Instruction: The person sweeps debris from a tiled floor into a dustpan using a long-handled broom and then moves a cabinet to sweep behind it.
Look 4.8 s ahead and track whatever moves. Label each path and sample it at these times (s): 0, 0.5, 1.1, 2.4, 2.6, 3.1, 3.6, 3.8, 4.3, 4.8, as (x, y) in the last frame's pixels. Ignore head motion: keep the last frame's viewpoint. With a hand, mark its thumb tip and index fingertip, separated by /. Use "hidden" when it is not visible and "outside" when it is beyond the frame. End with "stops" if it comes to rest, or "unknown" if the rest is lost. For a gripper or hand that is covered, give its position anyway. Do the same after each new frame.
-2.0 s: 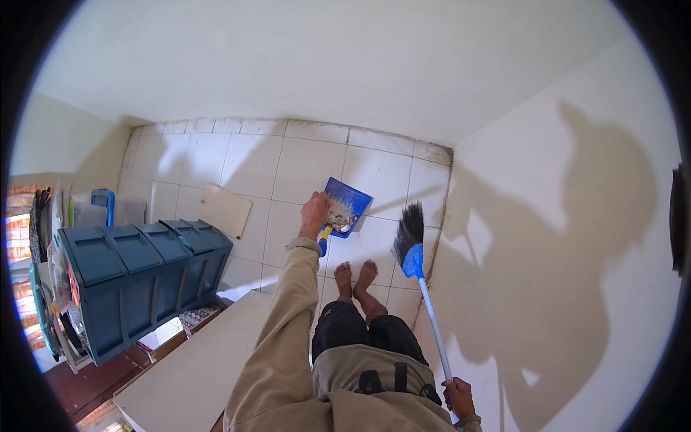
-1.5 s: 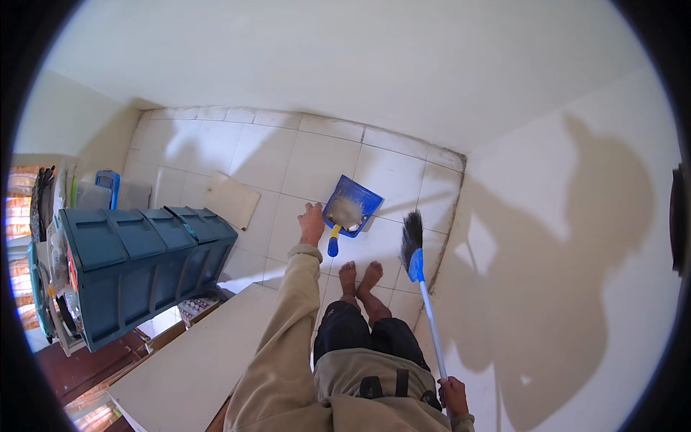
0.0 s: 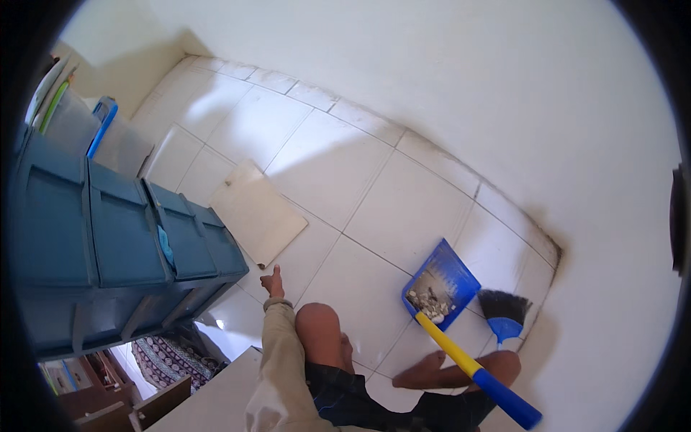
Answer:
blue broom with black bristles: (504, 326) (509, 315) (509, 314) (503, 301) (515, 317) (526, 299) (520, 307) (517, 325) (559, 332) (569, 359)
cream wooden board: (258, 214) (258, 214) (258, 214) (272, 198) (298, 207) (304, 223) (339, 223) (350, 222) (346, 292) (398, 417)
left hand: (275, 266)/(265, 277) (272, 246)/(252, 260) (275, 250)/(255, 252) (242, 209)/(244, 193) (247, 205)/(247, 200) (248, 231)/(246, 226) (294, 239)/(296, 223) (305, 224)/(313, 212) (317, 291)/(303, 290) (354, 418)/(338, 412)
right hand: (467, 426)/(474, 422) (467, 402)/(473, 401) (495, 372)/(499, 372) (485, 403)/(484, 407) (476, 417)/(475, 421) (505, 401)/(499, 412) (515, 411)/(510, 421) (517, 427)/outside outside outside

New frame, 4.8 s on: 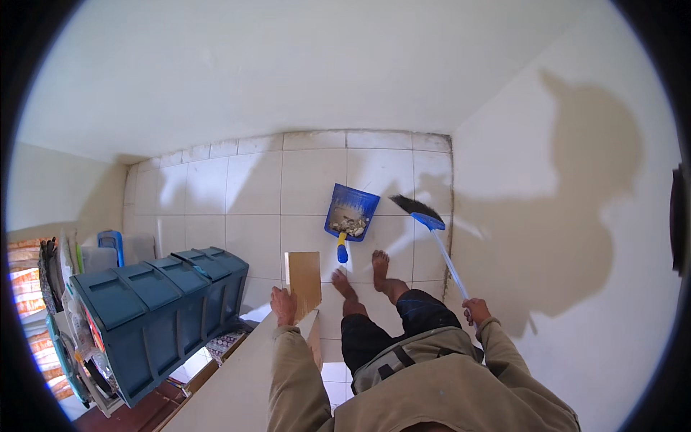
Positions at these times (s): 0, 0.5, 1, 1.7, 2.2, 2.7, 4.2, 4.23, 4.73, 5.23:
blue broom with black bristles: (428, 221) (440, 244) (451, 237) (455, 233) (464, 227) (460, 226) (454, 218) stops
cream wooden board: (303, 283) (342, 295) (387, 292) (430, 283) (445, 280) (446, 303) stops
left hand: (292, 293)/(286, 293) (334, 307)/(328, 303) (373, 304)/(375, 298) (429, 302)/(425, 293) (442, 293)/(437, 283) (442, 284)/(435, 286) (451, 273)/(445, 279) (452, 271)/(446, 278) (451, 280)/(447, 271) (457, 292)/(447, 279)
right hand: (465, 302)/(464, 307) (469, 328)/(468, 333) (478, 342)/(476, 347) (477, 341)/(475, 346) (477, 343)/(474, 343) (475, 339)/(472, 336) (469, 327)/(467, 324) stops

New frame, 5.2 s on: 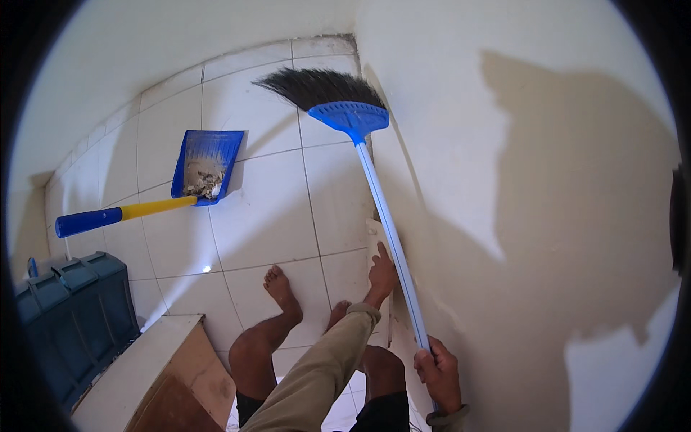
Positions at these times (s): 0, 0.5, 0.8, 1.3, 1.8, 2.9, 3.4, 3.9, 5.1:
blue broom with black bristles: (349, 117) (340, 119) (342, 124) (322, 165) outside hidden (22, 220) (78, 106) (31, 162)
left hand: (398, 266)/(376, 246) (405, 272)/(389, 251) (389, 285)/(384, 266) (214, 337)/(210, 324) (100, 267)/(129, 263) (102, 316)/(111, 309) (58, 316)/(70, 313) (82, 343)/(90, 339) (63, 317)/(72, 317)
right hand: (423, 353)/(420, 342) (422, 355)/(421, 343) (429, 365)/(428, 347) (437, 385)/(431, 382) outside/(438, 428) unknown

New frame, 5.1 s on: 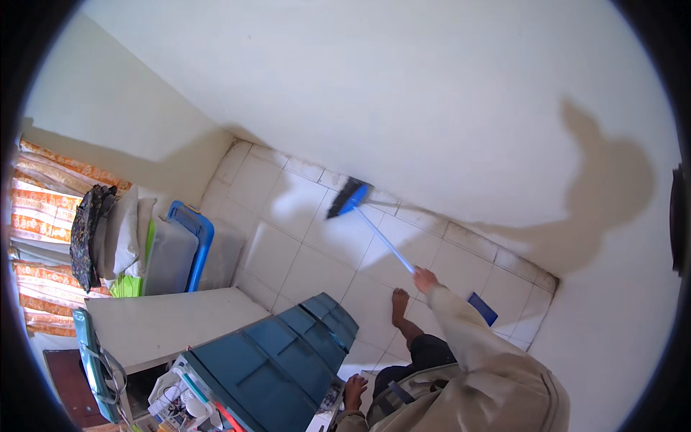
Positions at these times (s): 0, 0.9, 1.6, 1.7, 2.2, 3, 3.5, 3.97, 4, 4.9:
blue broom with black bristles: (353, 200) (316, 208) (355, 196) (314, 190) (239, 183) (215, 160) (200, 143) (214, 133) (209, 134) (265, 149)
left hand: (358, 376)/(359, 374) (359, 326)/(360, 323) (329, 292)/(323, 290) (324, 282)/(320, 281) (275, 259)/(278, 260) (262, 265)/(267, 266) (218, 254)/(224, 257) (219, 251)/(224, 252) (217, 250)/(223, 252) (211, 238)/(216, 238)
right hand: (414, 274)/(412, 269) (413, 279)/(409, 269) (459, 299)/(462, 293) (437, 283)/(440, 273) (301, 193)/(302, 190) (287, 174)/(291, 168) (237, 151)/(242, 153) (238, 168)/(245, 171) (236, 169)/(244, 171) (261, 228)/(270, 232)

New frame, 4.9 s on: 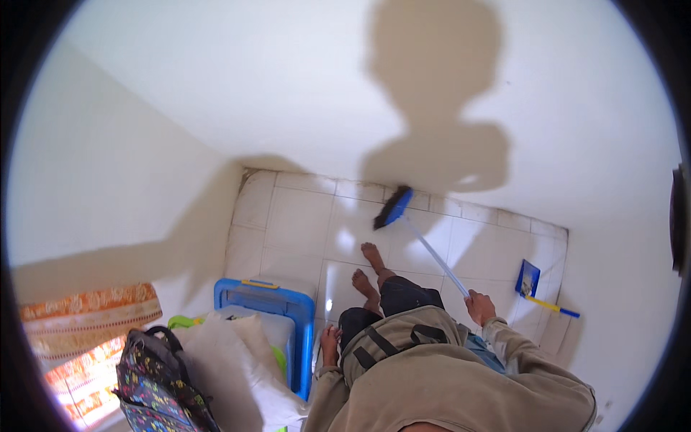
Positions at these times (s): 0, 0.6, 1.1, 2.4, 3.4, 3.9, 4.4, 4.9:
blue broom with black bristles: (398, 207) (385, 212) (494, 216) (543, 222) (547, 232) (564, 242) (515, 284) (556, 254)
left hand: (333, 328)/(333, 324) (335, 323)/(333, 320) (379, 301)/(374, 299) (472, 276)/(465, 275) (509, 287)/(502, 285) (533, 304)/(527, 304) (537, 327)/(530, 325) (519, 352)/(513, 351)
right hand: (467, 298)/(470, 296) (466, 279)/(468, 276) (547, 285)/(549, 284) (580, 283)/(580, 283) (584, 279)/(584, 277) (606, 287)/(604, 285) (545, 289)/(540, 288) (587, 291)/(586, 287)

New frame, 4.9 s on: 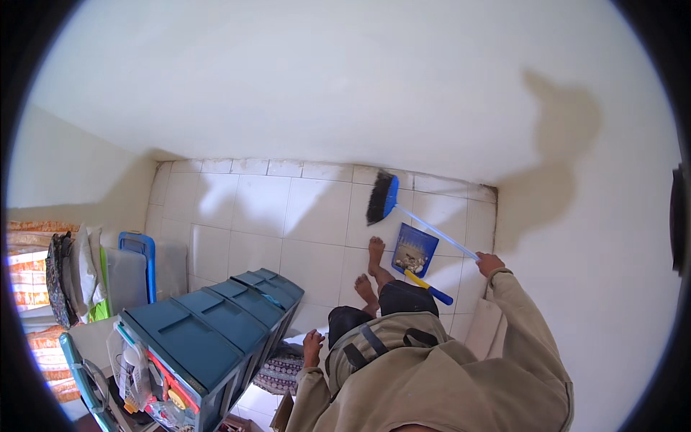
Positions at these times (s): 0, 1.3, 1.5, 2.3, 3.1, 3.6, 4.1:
blue broom with black bristles: (390, 198) (481, 199) (488, 211) (490, 264) (435, 257) (501, 225) (501, 207)
blue dustpan with yellow and blue handle: (413, 252) (413, 252) (413, 252) (417, 248) (367, 223) (371, 240) (385, 244)
left hand: (317, 332)/(317, 330) (438, 289)/(433, 292) (438, 282)/(433, 283) (418, 293)/(417, 295) (374, 303)/(376, 304) (372, 304)/(376, 305) (393, 298)/(396, 300)
right hand: (478, 261)/(477, 255) (519, 309)/(521, 309) (509, 338)/(508, 339) (524, 359)/(522, 358) (498, 313)/(492, 304) (534, 306)/(530, 299) (514, 278)/(508, 274)

